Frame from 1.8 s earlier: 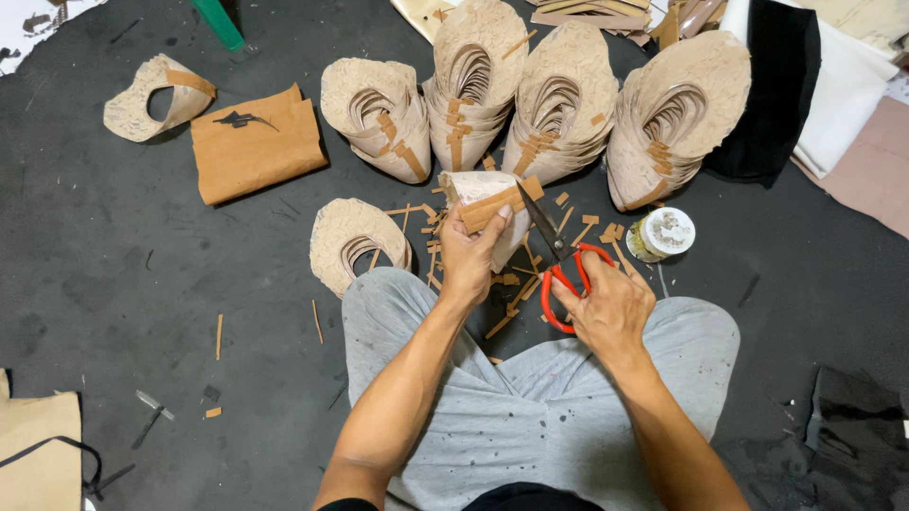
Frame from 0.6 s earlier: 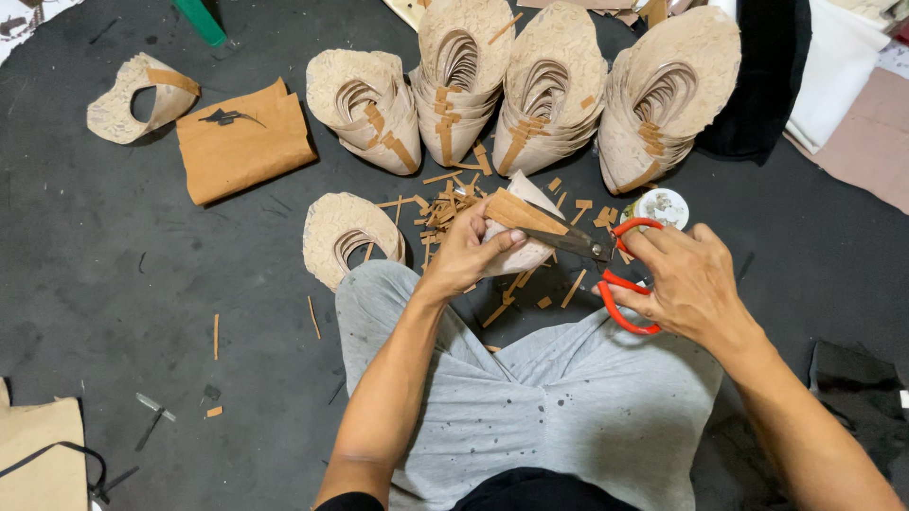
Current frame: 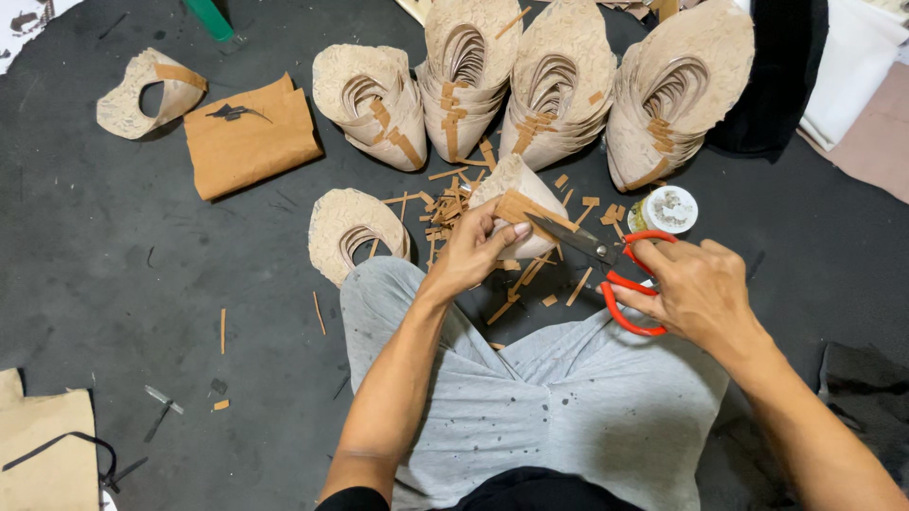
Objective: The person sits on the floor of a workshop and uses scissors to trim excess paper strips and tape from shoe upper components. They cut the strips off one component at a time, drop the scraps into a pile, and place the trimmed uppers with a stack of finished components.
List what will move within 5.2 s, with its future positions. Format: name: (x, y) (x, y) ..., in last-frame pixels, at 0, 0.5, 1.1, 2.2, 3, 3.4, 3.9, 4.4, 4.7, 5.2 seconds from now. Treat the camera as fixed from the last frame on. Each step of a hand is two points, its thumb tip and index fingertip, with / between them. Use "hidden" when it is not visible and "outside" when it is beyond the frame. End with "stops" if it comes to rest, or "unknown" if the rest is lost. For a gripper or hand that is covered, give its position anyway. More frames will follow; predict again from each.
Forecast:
red-handled scissors: (604, 257) (594, 250) (635, 227) (626, 244) (611, 243) (619, 251) (608, 245) (604, 241) (640, 220) (638, 230)
beige shoe upper with tan strip: (517, 209) (530, 221) (547, 219) (515, 220) (526, 225) (526, 226) (542, 222) (543, 225) (537, 204) (539, 225)
left hand: (525, 228)/(534, 209) (537, 236)/(544, 227) (551, 244)/(555, 220) (505, 204)/(502, 186) (523, 219)/(517, 203) (511, 211)/(517, 201) (524, 217)/(533, 211) (527, 219)/(535, 214) (508, 205)/(517, 195) (542, 247)/(544, 241)
right hand: (613, 292)/(641, 252) (598, 283)/(627, 245) (599, 252)/(615, 246) (613, 282)/(636, 242) (615, 287)/(647, 237) (624, 294)/(657, 248) (610, 291)/(648, 243) (613, 283)/(642, 240) (617, 238)/(618, 244) (605, 237)/(614, 247)

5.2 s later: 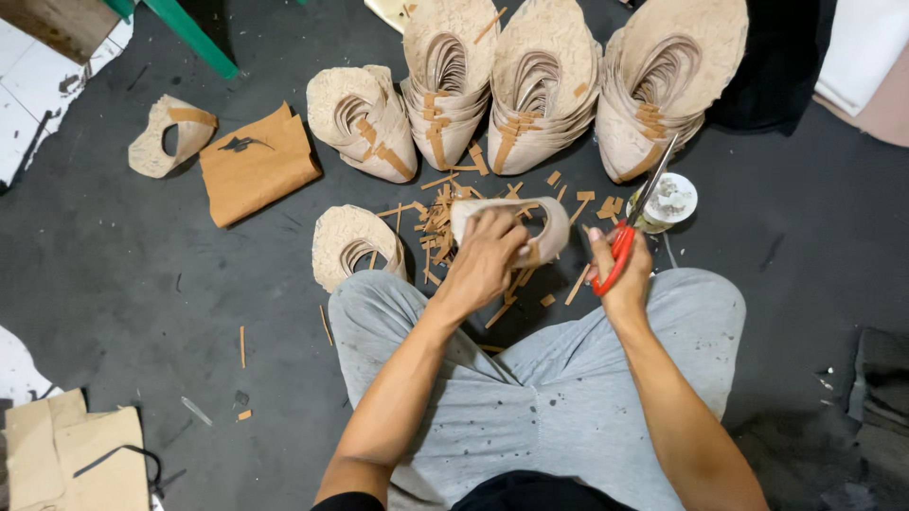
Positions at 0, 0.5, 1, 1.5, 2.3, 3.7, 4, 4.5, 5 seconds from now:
red-handled scissors: (629, 224) (619, 240) (533, 262) (621, 222) (583, 221) (587, 214) (636, 202) (635, 157) (738, 170)
beige shoe upper with tan strip: (514, 230) (540, 222) (535, 227) (507, 210) (334, 115) stops
beige shoe upper with tan strip: (357, 248) (357, 248) (357, 248) (357, 248) (357, 248) (279, 159) (501, 161) (462, 165) (537, 173)
left hand: (522, 251)/(523, 244) (533, 243)/(531, 234) (443, 199)/(426, 188) (519, 224)/(515, 199) (377, 111)/(351, 77) (243, 148)/(276, 158) (465, 167)/(484, 169) (429, 176)/(455, 179) (282, 189)/(308, 201)
right hand: (595, 233)/(607, 244) (573, 257)/(591, 240) (548, 285)/(556, 253) (567, 236)/(583, 230) (550, 239)/(567, 235) (554, 222)/(569, 217) (588, 207)/(604, 204) (565, 183)/(598, 172) (636, 188)/(684, 179)

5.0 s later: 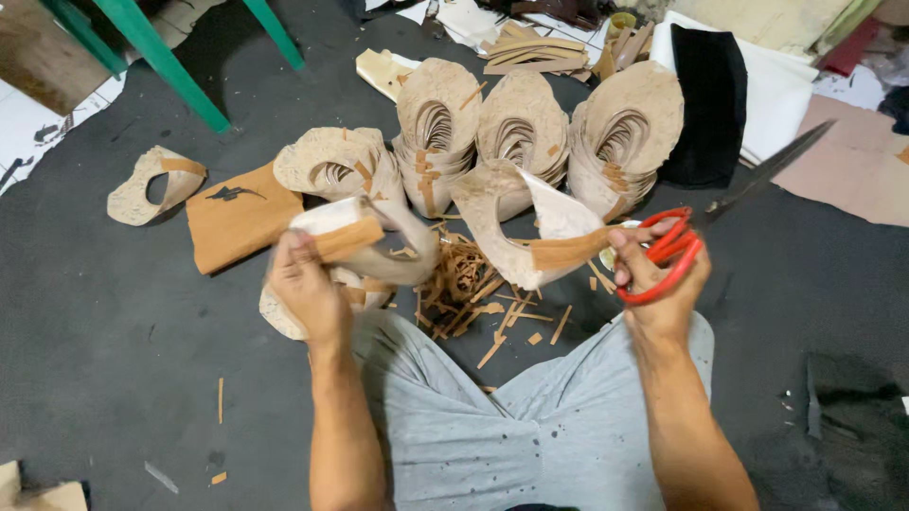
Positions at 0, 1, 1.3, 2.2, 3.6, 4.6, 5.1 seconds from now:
red-handled scissors: (699, 221) (606, 250) (578, 292) (555, 275) (582, 280) stops
beige shoe upper with tan strip: (528, 224) (484, 239) (477, 235) (476, 240) (504, 258) (494, 260) (504, 252)
beige shoe upper with tan strip: (364, 238) (293, 314) stops
left hand: (297, 236)/(318, 248) (479, 235)/(483, 222) (475, 230)/(474, 214) (488, 240)/(481, 224) (502, 262)/(502, 237) (514, 276)/(518, 261) (520, 275)/(520, 258)
right hand: (617, 236)/(656, 229) (587, 260)/(588, 281) (566, 311)/(565, 305) (548, 304)/(576, 271) (583, 325)/(613, 284) (583, 327)/(609, 284) (577, 312)/(602, 281)

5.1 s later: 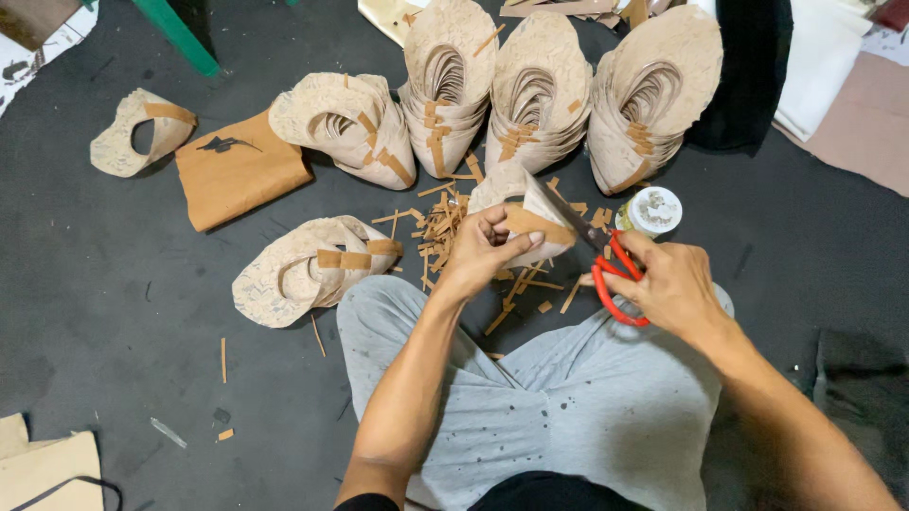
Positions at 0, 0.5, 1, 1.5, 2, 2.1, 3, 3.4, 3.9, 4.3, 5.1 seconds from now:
red-handled scissors: (596, 250) (608, 207) (632, 225) (624, 253) (610, 252) (611, 254) (614, 257) (609, 255) (608, 256) (603, 251) (625, 242)
beige shoe upper with tan strip: (523, 216) (561, 267) (527, 229) (527, 229) (527, 232) (527, 233) (538, 229) (545, 230) (543, 229) (543, 232) (544, 224)
left hand: (537, 241)/(538, 222) (534, 238)/(524, 195) (521, 213)/(521, 207) (518, 224)/(513, 207) (525, 228)/(519, 210) (526, 229)/(520, 211) (520, 222)/(528, 211) (533, 232)/(540, 221) (534, 230)/(541, 223) (539, 235)/(542, 237) (524, 223)/(533, 212)
right hand: (594, 282)/(623, 250) (592, 256)/(597, 241) (605, 253)/(642, 244) (613, 297)/(648, 243) (611, 296)/(642, 248) (614, 298)/(645, 251) (614, 301)/(653, 260) (609, 299)/(650, 255) (609, 300)/(648, 262) (604, 293)/(642, 249) (612, 277)/(651, 249)

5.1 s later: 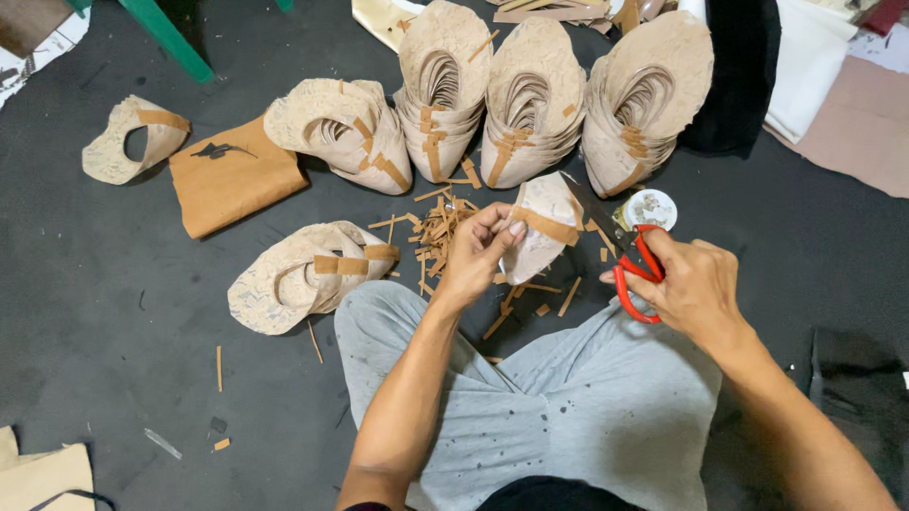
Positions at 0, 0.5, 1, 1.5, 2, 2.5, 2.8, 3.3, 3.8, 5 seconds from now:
red-handled scissors: (622, 244) (631, 204) (594, 241) (648, 219) (615, 247) (576, 253) (578, 246) (578, 238) (561, 240) (555, 246)
beige shoe upper with tan strip: (541, 227) (552, 234) (525, 245) (532, 194) (372, 175) (318, 117) (331, 125) stops
beige shoe upper with tan strip: (291, 281) (291, 281) (291, 281) (291, 281) (291, 281) (291, 281) (291, 281) (273, 285) (413, 152) (477, 210)
left hand: (521, 227)/(530, 215) (527, 232)/(536, 219) (548, 261)/(553, 260) (535, 230)/(509, 197) (403, 182)/(381, 165) (366, 107)/(362, 99) (330, 151)/(307, 129) (277, 237)/(281, 249) (393, 162)/(397, 146) (489, 213)/(473, 186)
right hand: (609, 280)/(648, 251) (592, 226)/(616, 218) (578, 270)/(588, 237) (590, 239)/(628, 217) (569, 251)/(589, 245) (548, 263)/(560, 257) (548, 262)/(559, 255) (547, 251)/(560, 246) (535, 257)/(544, 259) (549, 283)/(584, 248)

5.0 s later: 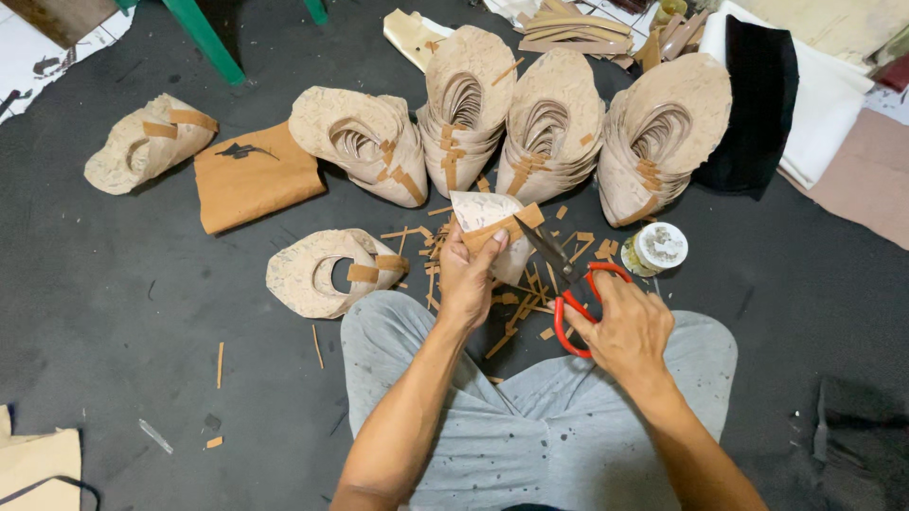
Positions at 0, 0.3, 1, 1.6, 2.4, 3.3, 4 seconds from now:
red-handled scissors: (567, 273) (568, 274) (602, 304) (590, 324) (597, 302) (590, 295) (585, 295)
beige shoe upper with tan strip: (493, 231) (490, 237) (509, 255) (511, 262) (521, 267) (530, 267) (522, 260)
left hand: (505, 236)/(490, 208) (509, 239)/(492, 211) (509, 261)/(515, 253) (515, 285)/(517, 269) (522, 285)/(524, 255) (530, 286)/(538, 260) (531, 287)/(533, 279)
right hand: (558, 309)/(595, 278) (562, 308)/(595, 280) (590, 332)/(614, 321) (578, 356)/(604, 340) (608, 343)/(629, 294) (600, 336)/(625, 290) (594, 329)/(617, 284)

